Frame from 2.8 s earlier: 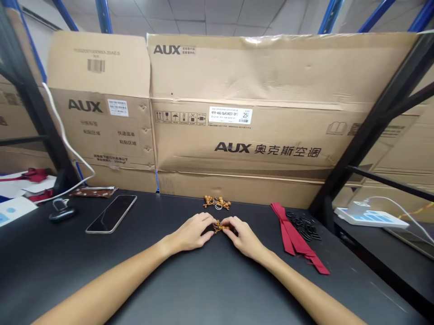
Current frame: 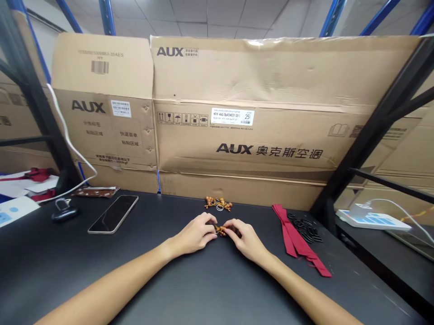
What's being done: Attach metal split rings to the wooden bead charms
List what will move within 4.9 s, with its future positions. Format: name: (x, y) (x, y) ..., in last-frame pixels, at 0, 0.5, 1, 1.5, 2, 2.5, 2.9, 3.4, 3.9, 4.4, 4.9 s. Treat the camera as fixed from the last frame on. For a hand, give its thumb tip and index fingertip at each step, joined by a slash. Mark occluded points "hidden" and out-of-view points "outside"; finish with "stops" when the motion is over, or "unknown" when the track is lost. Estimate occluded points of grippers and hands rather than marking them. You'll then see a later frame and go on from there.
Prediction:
wooden bead charm: (221, 231) (223, 226) (233, 219) (235, 217) (238, 217) stops
metal split ring: (216, 230) (216, 231) (209, 222) (207, 220) stops
wooden bead charm: (217, 202) (217, 202) (217, 202) (219, 203) (225, 230) (228, 232) (224, 236) (225, 235) (227, 238) (226, 235) hidden
left hand: (217, 236)/(217, 239) (217, 235)/(217, 238) (207, 223)/(206, 226) (227, 222)/(226, 212) (219, 242)/(224, 237) (219, 241)/(222, 235) (221, 242)/(221, 242) (219, 235)/(220, 241) (218, 230)/(217, 240) (217, 228)/(216, 237) (220, 234)/(221, 241)
right hand: (226, 228)/(224, 229) (228, 225)/(226, 227) (240, 219)/(236, 218) (238, 220)/(235, 218) (231, 233)/(222, 227) (229, 232)/(227, 236) (227, 231)/(226, 237) (228, 230)/(226, 237) (222, 241)/(225, 238) (223, 237)/(222, 239) (222, 240)/(219, 240)

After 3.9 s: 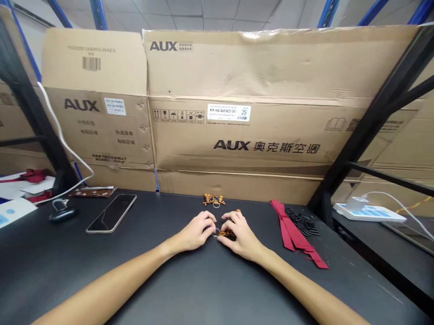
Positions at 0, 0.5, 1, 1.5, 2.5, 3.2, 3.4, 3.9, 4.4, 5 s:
wooden bead charm: (225, 234) (224, 231) hidden hidden hidden hidden (222, 229) (225, 230) (228, 225) (230, 220)
metal split ring: (217, 232) (217, 230) (220, 234) (215, 231) (220, 231) (217, 231) (219, 231) (218, 229) (218, 232) (209, 221)
left hand: (216, 227)/(215, 236) (215, 225)/(215, 233) (218, 231)/(219, 237) (221, 238)/(217, 229) (219, 234)/(219, 235) (217, 234)/(217, 237) (217, 234)/(217, 237) (217, 234)/(218, 237) (219, 236)/(219, 237) (209, 224)/(209, 228)
right hand: (220, 237)/(223, 234) (221, 233)/(221, 235) (220, 236)/(217, 236) (221, 234)/(221, 237) (224, 232)/(222, 234) (222, 233)/(219, 235) (224, 228)/(223, 231) (224, 229)/(222, 232) (222, 233)/(220, 234) (231, 221)/(230, 219)

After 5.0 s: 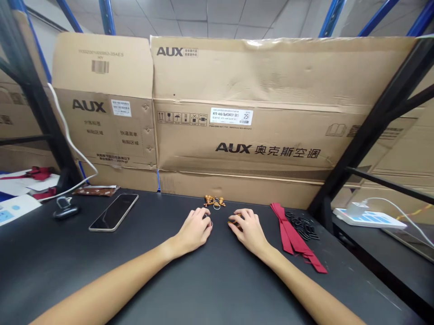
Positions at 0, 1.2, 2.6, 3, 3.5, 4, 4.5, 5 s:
wooden bead charm: (231, 222) (246, 221) stops
metal split ring: (210, 222) (198, 211) stops
wooden bead charm: (221, 201) (221, 229) (225, 231) (227, 234) stops
metal split ring: (217, 206) (219, 232) stops
left hand: (210, 226)/(210, 229) (218, 238)/(222, 233) (216, 231)/(217, 236) (218, 233)/(217, 237) (220, 240)/(222, 240) stops
right hand: (232, 223)/(230, 221) (226, 233)/(220, 231) (224, 232)/(224, 235) (222, 234)/(222, 237) (224, 228)/(225, 235) (222, 234)/(222, 238) (224, 227)/(225, 235) (223, 228)/(226, 238)

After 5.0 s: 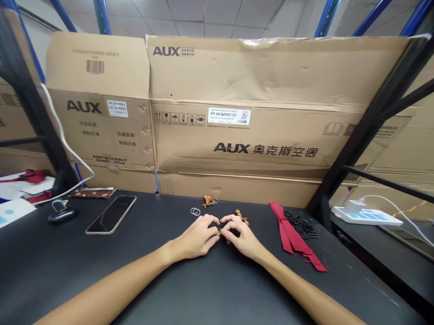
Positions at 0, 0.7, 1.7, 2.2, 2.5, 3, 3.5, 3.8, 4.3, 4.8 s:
wooden bead charm: (225, 237) (221, 234) (225, 233) (224, 233) (222, 235) (221, 235) (223, 233) (224, 233) (231, 223) (236, 220)
left hand: (218, 238)/(219, 240) (219, 238)/(220, 240) (219, 237)/(217, 238) (218, 235)/(218, 239) (218, 237)/(218, 240) (218, 239)/(219, 240) (218, 240)/(218, 241) (218, 239)/(219, 242) (205, 222)/(204, 223) (211, 210)/(216, 208)
right hand: (223, 229)/(226, 239) (223, 229)/(226, 238) (224, 229)/(225, 235) (225, 228)/(226, 234) (223, 231)/(223, 237) (224, 231)/(223, 236) (226, 229)/(226, 234) (226, 228)/(227, 234) (232, 222)/(228, 221) (234, 219)/(229, 219)

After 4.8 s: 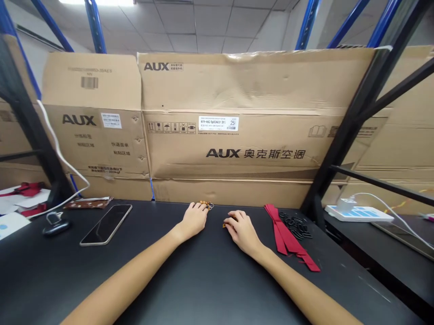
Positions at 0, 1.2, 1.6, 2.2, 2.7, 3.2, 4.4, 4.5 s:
wooden bead charm: (204, 205) hidden (216, 236) (213, 235) (213, 240) (210, 236) stops
left hand: (207, 215)/(212, 212) (211, 236)/(213, 239) (213, 232)/(213, 237) (212, 232)/(212, 239) (213, 235)/(214, 242) (213, 230)/(213, 235) stops
right hand: (229, 223)/(225, 223) (222, 241)/(222, 242) (219, 239)/(218, 243) (220, 231)/(218, 237) (218, 230)/(218, 236) (218, 232)/(220, 239) (217, 241)/(217, 245) (216, 242)/(216, 245)

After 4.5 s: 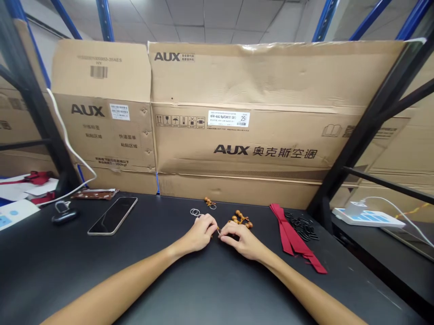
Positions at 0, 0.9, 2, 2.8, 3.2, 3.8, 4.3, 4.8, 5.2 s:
wooden bead charm: (216, 232) (217, 233) (204, 218) (199, 213) stops
metal split ring: (219, 234) (221, 234) (227, 222) stops
wooden bead charm: (207, 201) (207, 201) (207, 201) (223, 226) (223, 232) (224, 231) (226, 234) (227, 237) (228, 238)
metal split ring: (213, 206) (213, 206) (213, 206) (224, 235) (221, 239) (220, 233) (220, 233) (218, 234) (219, 236)
left hand: (216, 224)/(215, 232) (219, 228)/(218, 234) (204, 217)/(204, 218) (221, 242)/(221, 242) (218, 241)/(221, 242) (219, 236)/(220, 240) (220, 232)/(220, 236) (221, 240)/(219, 238) (220, 242)/(219, 243)
right hand: (221, 238)/(220, 241) (221, 234)/(222, 240) (233, 223)/(229, 223) (229, 226)/(224, 228) (227, 234)/(223, 236) (227, 228)/(226, 233) (224, 235)/(221, 236) (223, 237)/(220, 238) (222, 237)/(220, 240)

